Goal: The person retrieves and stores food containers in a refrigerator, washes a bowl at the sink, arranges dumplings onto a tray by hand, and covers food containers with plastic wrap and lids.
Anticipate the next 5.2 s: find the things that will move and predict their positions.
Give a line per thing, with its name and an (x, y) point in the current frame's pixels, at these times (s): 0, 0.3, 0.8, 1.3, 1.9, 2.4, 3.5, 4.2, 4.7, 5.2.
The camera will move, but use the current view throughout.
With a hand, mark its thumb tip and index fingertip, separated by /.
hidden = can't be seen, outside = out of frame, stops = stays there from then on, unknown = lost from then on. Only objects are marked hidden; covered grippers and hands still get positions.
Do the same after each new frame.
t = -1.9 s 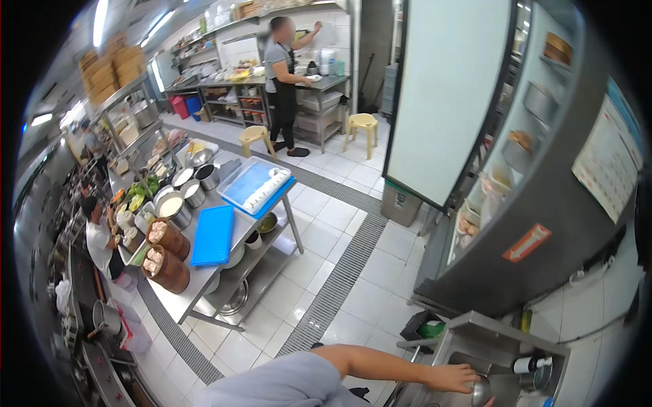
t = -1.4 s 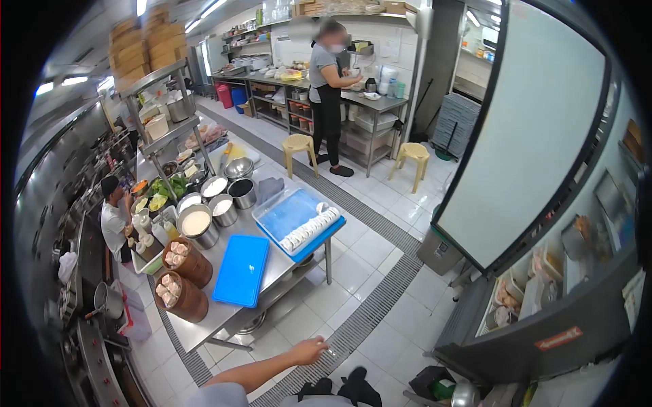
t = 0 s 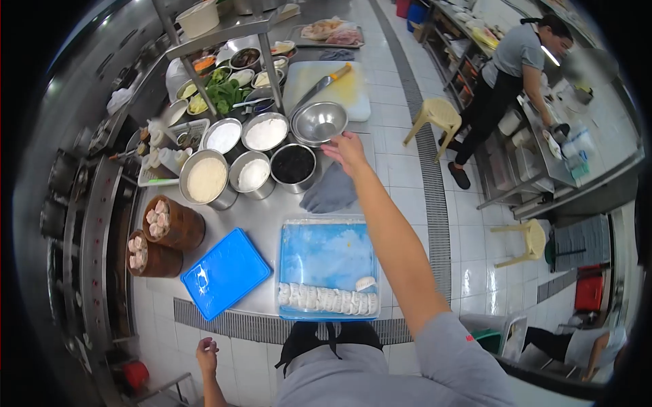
blue plastic lid: (226, 273) (226, 273) (224, 273) (231, 271) (230, 272) (218, 270) (188, 338) (196, 336) (213, 302) hidden
blue plastic tray: hidden hidden hidden hidden hidden hidden (225, 268) (233, 260) stops
left hand: (213, 342)/(211, 340) (201, 328)/(200, 327) (197, 290)/(182, 279) (208, 292)/(190, 281) (209, 293)/(193, 280) (205, 295)/(185, 285) (168, 360)/(170, 354) (182, 367)/(188, 363) (210, 309)/(218, 307) (206, 278)/(204, 263)
right hand: (335, 137)/(336, 134) (340, 190)/(339, 182) (250, 244)/(252, 224) (246, 240)/(243, 219) (228, 239)/(237, 219) (208, 222)/(218, 214) (222, 287)/(227, 290) (230, 290)/(237, 287) (240, 288)/(252, 285) (224, 294)/(231, 282)

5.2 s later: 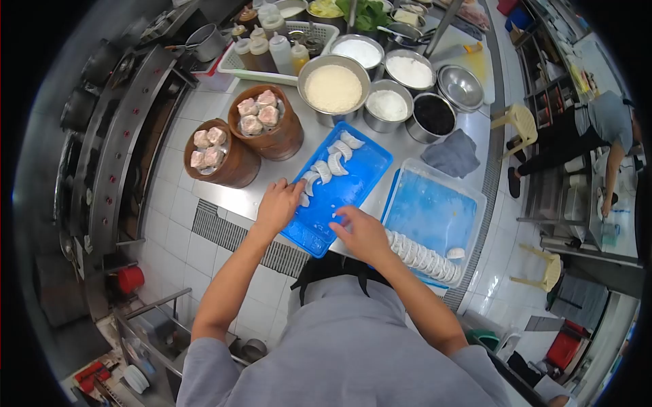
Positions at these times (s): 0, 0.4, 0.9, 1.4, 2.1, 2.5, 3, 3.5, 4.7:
crescent dumpling: (304, 200) (303, 203) (303, 204) (303, 205) (292, 198) (287, 200) stops
crescent dumpling: (310, 181) (310, 181) (310, 181) (310, 181) (305, 179) (304, 181) (301, 185) (302, 191) (293, 198)
left hand: (298, 200)/(303, 182) (296, 207)/(303, 190) (300, 205)/(302, 198) (292, 211)/(304, 201) (289, 211)/(293, 198) (292, 210)/(296, 199) (287, 191)/(289, 180) (294, 193)/(303, 181) (323, 174)/(332, 171)
right hand: (333, 227)/(341, 215) (306, 213)/(320, 201) (300, 215)/(311, 206) (309, 214)/(322, 198) (306, 190)/(303, 183) (301, 196)/(303, 184) (307, 198)/(315, 190) (308, 199)/(318, 191) (339, 185)/(348, 175)

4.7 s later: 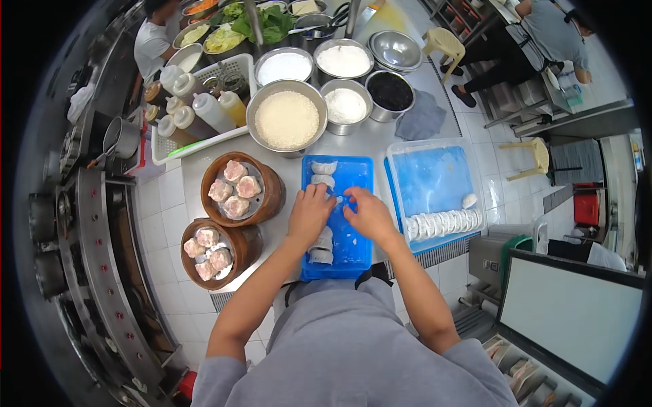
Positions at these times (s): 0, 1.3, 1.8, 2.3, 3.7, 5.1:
crescent dumpling: (335, 199) (328, 210) (321, 228) stops
crescent dumpling: (323, 181) (326, 185) (328, 185) (326, 188) (323, 216) (323, 215)
crescent dumpling: (324, 168) (324, 168) (324, 168) (324, 168) (324, 168) (327, 203)
left hand: (327, 208)/(333, 199) (322, 197)/(320, 187) (320, 190)/(324, 178) (316, 195)/(320, 181) (307, 217)/(314, 208) (311, 202)/(326, 190)
right hand: (348, 209)/(350, 194) (331, 220)/(334, 202) (337, 201)/(338, 183) (326, 204)/(333, 184) (333, 215)/(331, 196) (346, 210)/(342, 187)

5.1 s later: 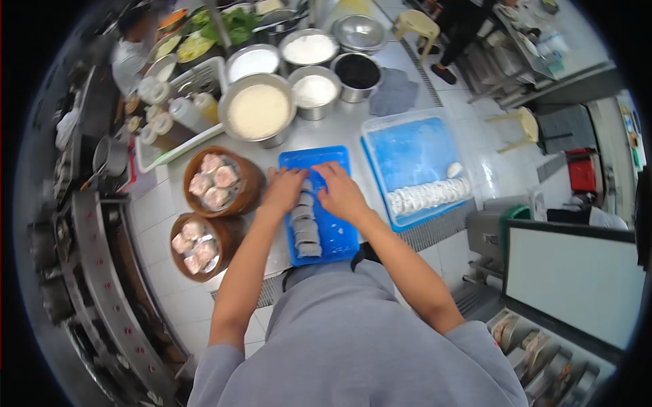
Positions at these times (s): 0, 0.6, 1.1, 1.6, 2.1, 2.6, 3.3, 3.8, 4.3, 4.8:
small white dumpling: (454, 170) (451, 168) (448, 166) (332, 154) (291, 174) (297, 174) stops
small bunch of white dumplings: hidden (395, 205) (395, 205) (395, 205) (395, 205) (395, 205) (395, 205) (404, 200) (308, 165) (301, 161)
left hand: (292, 187)/(305, 174) (392, 202)/(398, 187) (310, 197)/(306, 186) (307, 195)/(304, 181) (302, 209)/(298, 196) (375, 197)/(377, 179) (395, 216)/(407, 180) (400, 213)/(404, 193) (321, 170)/(303, 151) (302, 166)/(289, 155)
right hand: (324, 189)/(317, 167) (460, 173)/(451, 163) (457, 167)/(448, 161) (335, 164)/(335, 150) (301, 177)/(295, 167) (432, 181)/(434, 163) (435, 199)/(435, 179) (427, 198)/(426, 180) (317, 165)/(316, 161) (303, 164)/(312, 157)

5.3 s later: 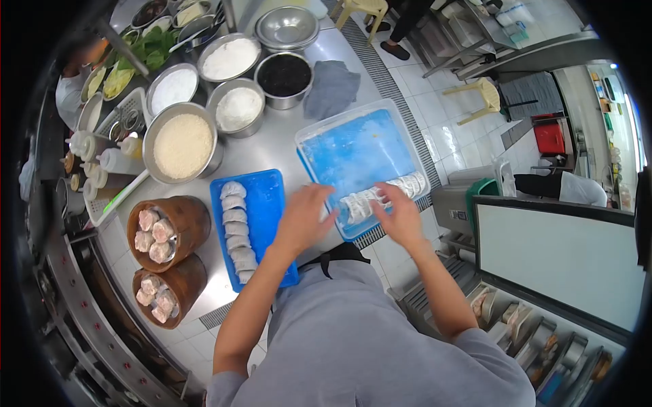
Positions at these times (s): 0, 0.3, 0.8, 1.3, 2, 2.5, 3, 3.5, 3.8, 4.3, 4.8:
row of white dumplings: (382, 197) (386, 194) (380, 196) (371, 194) (370, 201) (367, 201) (364, 177) (353, 178) (351, 176) (340, 169) (346, 170)
left hand: (333, 215)/(330, 191) (375, 214)/(366, 190) (383, 203)/(366, 189) (381, 208)/(359, 184) (367, 212)/(352, 183) (364, 224)/(352, 196) (356, 198)/(348, 160) (348, 200)/(349, 160) (342, 200)/(343, 157) (346, 180)/(336, 152) (358, 179)/(352, 150)
right hand: (373, 205)/(378, 185) (406, 198)/(410, 178) (395, 201)/(395, 180) (387, 217)/(378, 171) (393, 207)/(375, 180) (389, 202)/(366, 185) (385, 193)/(371, 157) (374, 194)/(374, 164) (379, 185)/(373, 163) (353, 162)/(351, 153) (349, 167)/(347, 159)

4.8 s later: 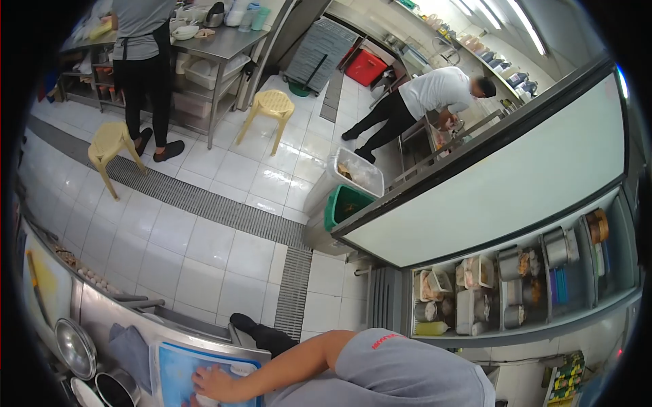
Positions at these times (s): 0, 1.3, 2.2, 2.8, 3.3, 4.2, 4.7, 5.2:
row of white dumplings: (208, 398) (198, 404) outside outside stops
small white dumpling: hidden (246, 374) (246, 374) (246, 374) outside outside outside outside
left hand: (219, 406)/(192, 395) outside outside outside outside/(216, 406) outside outside outside
right hand: (207, 392)/(199, 386) (211, 393)/(184, 400) outside (231, 390)/(215, 376) (249, 378)/(237, 373) outside outside outside

